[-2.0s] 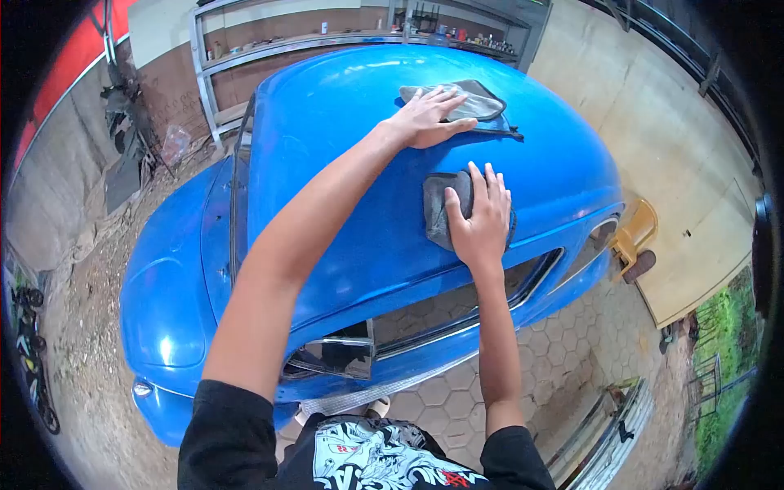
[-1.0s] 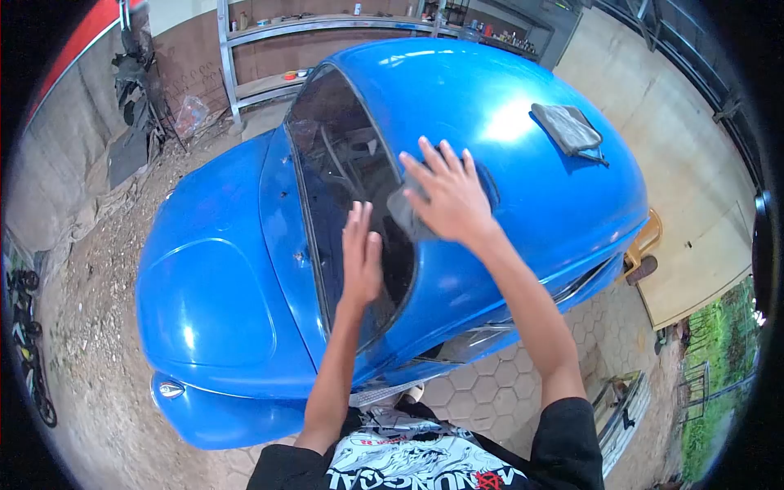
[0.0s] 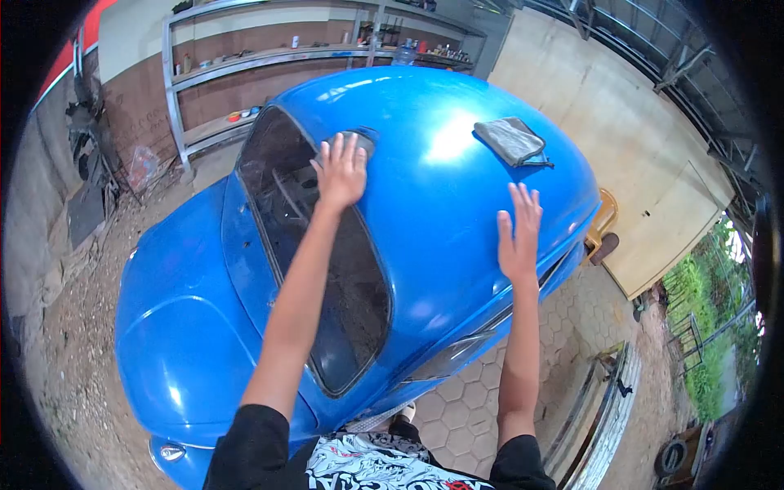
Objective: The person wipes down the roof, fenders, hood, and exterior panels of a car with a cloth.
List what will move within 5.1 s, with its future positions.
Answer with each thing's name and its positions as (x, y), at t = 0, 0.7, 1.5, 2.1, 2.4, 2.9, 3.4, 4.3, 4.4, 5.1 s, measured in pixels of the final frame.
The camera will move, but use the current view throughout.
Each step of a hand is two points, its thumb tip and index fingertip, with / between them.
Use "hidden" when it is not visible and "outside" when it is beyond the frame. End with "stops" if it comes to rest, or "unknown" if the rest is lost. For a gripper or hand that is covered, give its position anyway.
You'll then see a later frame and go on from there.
dark gray microfiber cloth: (352, 149) (385, 139) (383, 158) (419, 202) (405, 185) (470, 266) (399, 143) (435, 135) (409, 123) (397, 178)
left hand: (361, 151)/(350, 135) (395, 143)/(393, 119) (415, 123)/(392, 122) (437, 199)/(426, 201) (413, 162)/(380, 143) (486, 279)/(492, 236) (415, 132)/(393, 113) (450, 127)/(431, 111) (423, 112)/(402, 97) (416, 170)/(398, 140)

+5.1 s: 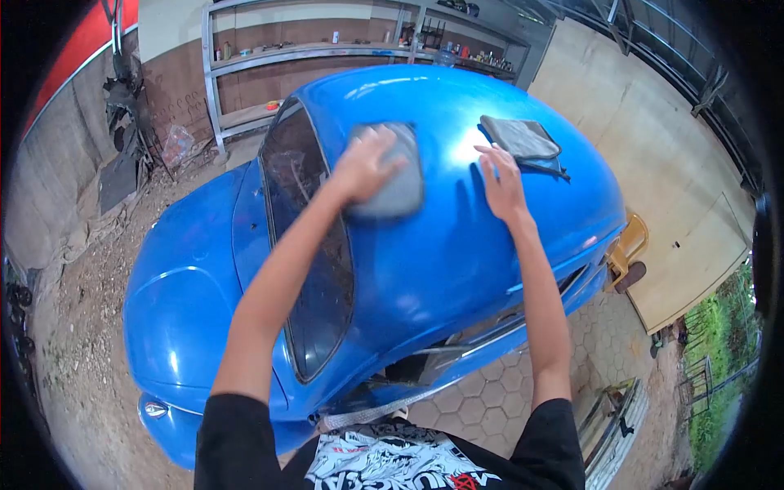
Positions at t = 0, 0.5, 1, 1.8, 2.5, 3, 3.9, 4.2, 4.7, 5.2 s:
dark gray microfiber cloth: (385, 171) (380, 220) (523, 246) (568, 244) (597, 232) (603, 243) (488, 333) (378, 393) (242, 444) (198, 439)
left hand: (403, 164)/(391, 133) (398, 218)/(381, 173) (541, 253)/(548, 218) (556, 209)/(556, 191) (577, 232)/(575, 206) (579, 231)/(580, 211) (413, 436)/(406, 426) (342, 488)/(335, 479) outside (207, 464)/(198, 458)
right hand: (480, 160)/(475, 150) (480, 222)/(507, 190) (582, 264)/(573, 239) (561, 224)/(569, 197) (602, 207)/(612, 207) (601, 223)/(612, 217) (473, 328)/(463, 324) (357, 377)/(344, 370) (220, 425)/(217, 424) (197, 444)/(186, 434)

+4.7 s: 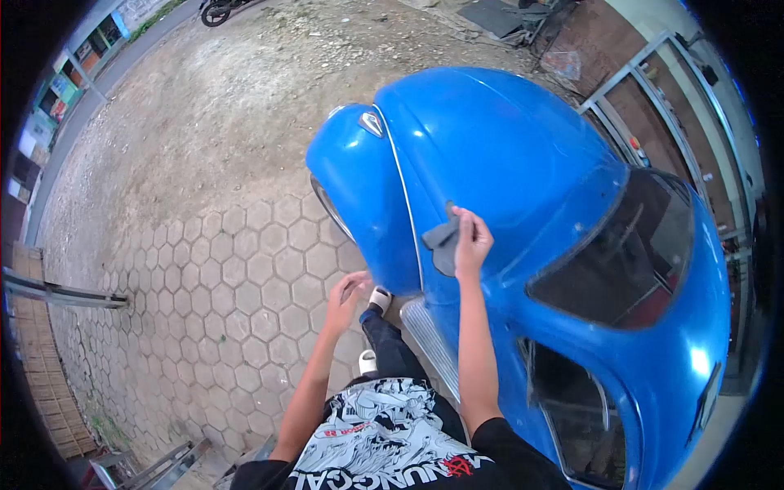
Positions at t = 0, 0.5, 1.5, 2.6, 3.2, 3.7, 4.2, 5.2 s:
dark gray microfiber cloth: (445, 243) (369, 177) (337, 134) (343, 148) (340, 117) (343, 126) (352, 110) (333, 121)
left hand: (362, 285)/(366, 274) (347, 193)/(348, 181) (333, 142)/(327, 135) (338, 154)/(335, 144) (336, 111)/(336, 105) (336, 132)/(342, 120) (350, 109)/(352, 102) (327, 130)/(331, 121)
right hand: (463, 214)/(458, 210) (362, 177)/(367, 162) (331, 135)/(328, 128) (342, 153)/(342, 138) (340, 112)/(346, 104) (346, 126)/(358, 117) (353, 105)/(363, 105) (329, 121)/(338, 112)

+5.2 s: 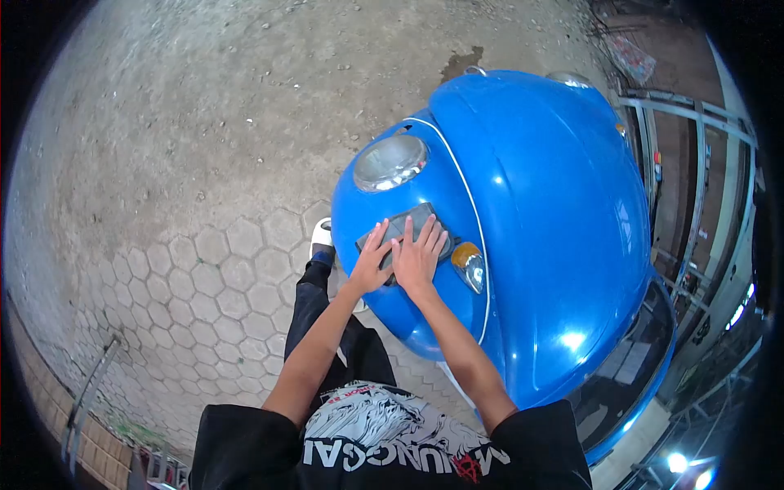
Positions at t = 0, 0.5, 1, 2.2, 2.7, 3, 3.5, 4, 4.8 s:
dark gray microfiber cloth: (405, 241) (395, 230) (449, 359) (471, 348) (478, 322) (470, 345) (467, 359) (459, 358) (467, 343)
left hand: (396, 261)/(400, 233) (329, 249)/(316, 234) (426, 337)/(435, 323) (468, 329)/(479, 314) (496, 276)/(517, 263) (498, 276)/(518, 262) (459, 369)/(468, 366) (453, 362)/(467, 358) (456, 342)/(472, 330)
right hand: (398, 241)/(413, 218) (356, 226)/(359, 203) (455, 346)/(474, 346) (453, 340)/(468, 336) (472, 313)/(481, 300) (468, 341)/(478, 332) (468, 365)/(471, 358) (451, 360)/(464, 357) (464, 352)/(481, 345)

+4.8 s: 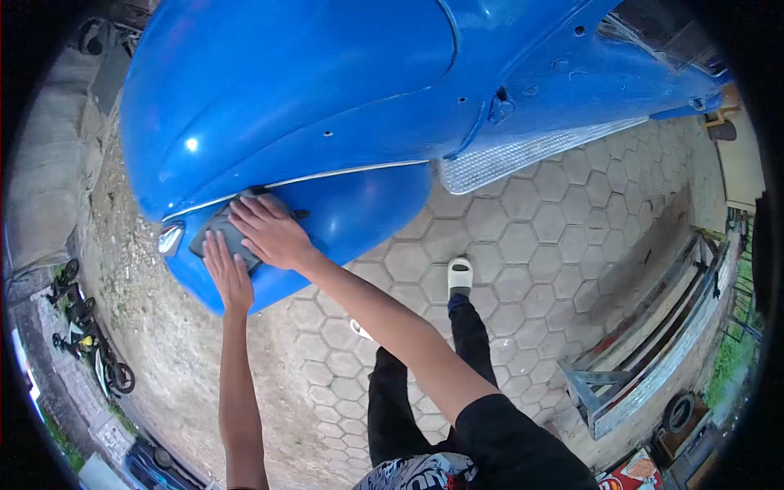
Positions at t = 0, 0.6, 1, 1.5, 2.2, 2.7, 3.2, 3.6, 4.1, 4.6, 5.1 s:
dark gray microfiber cloth: (243, 229) (362, 193) (397, 179) (375, 211) (339, 212) (413, 196) (292, 277) (363, 233) (270, 280) (364, 237) (340, 242)
left hand: (237, 251)/(219, 229) (370, 214)/(361, 185) (412, 200)/(404, 178) (375, 231)/(373, 211) (332, 224)/(319, 206) (416, 216)/(414, 198) (280, 292)/(257, 289) (363, 245)/(347, 239) (252, 289)/(226, 294) (351, 252)/(340, 239) (316, 245)/(284, 244)
right hand: (246, 239)/(235, 210) (383, 204)/(379, 180) (416, 193)/(414, 172) (384, 216)/(376, 194) (358, 213)/(341, 202) (419, 203)/(419, 185) (298, 287)/(276, 288) (371, 239)/(362, 236) (279, 290)/(258, 283) (361, 246)/(357, 233) (366, 220)/(348, 237)

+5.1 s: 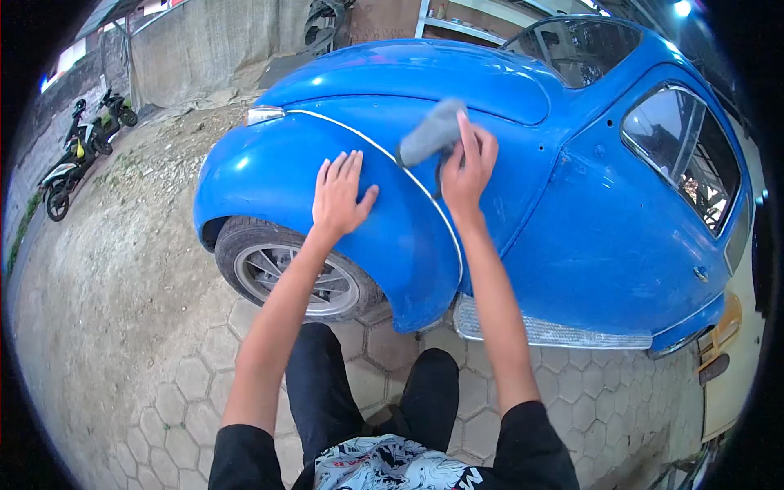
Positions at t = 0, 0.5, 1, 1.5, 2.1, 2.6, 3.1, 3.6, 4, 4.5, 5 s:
dark gray microfiber cloth: (432, 141) (417, 160) (472, 211) (460, 206) (540, 125) (493, 233) (505, 196) (481, 273) (483, 230) (481, 264) (579, 173)
left hand: (374, 184)/(365, 149) (368, 189)/(360, 149) (385, 186)/(372, 161) stops
right hand: (460, 145)/(460, 115) (399, 163)/(389, 141) (451, 219)/(450, 192) (449, 206)/(441, 183) (540, 96)/(553, 81) (479, 224)/(494, 207) (494, 192)/(507, 174) (473, 276)/(470, 259) (468, 225)/(488, 202) (487, 266)/(486, 247) (577, 154)/(596, 140)

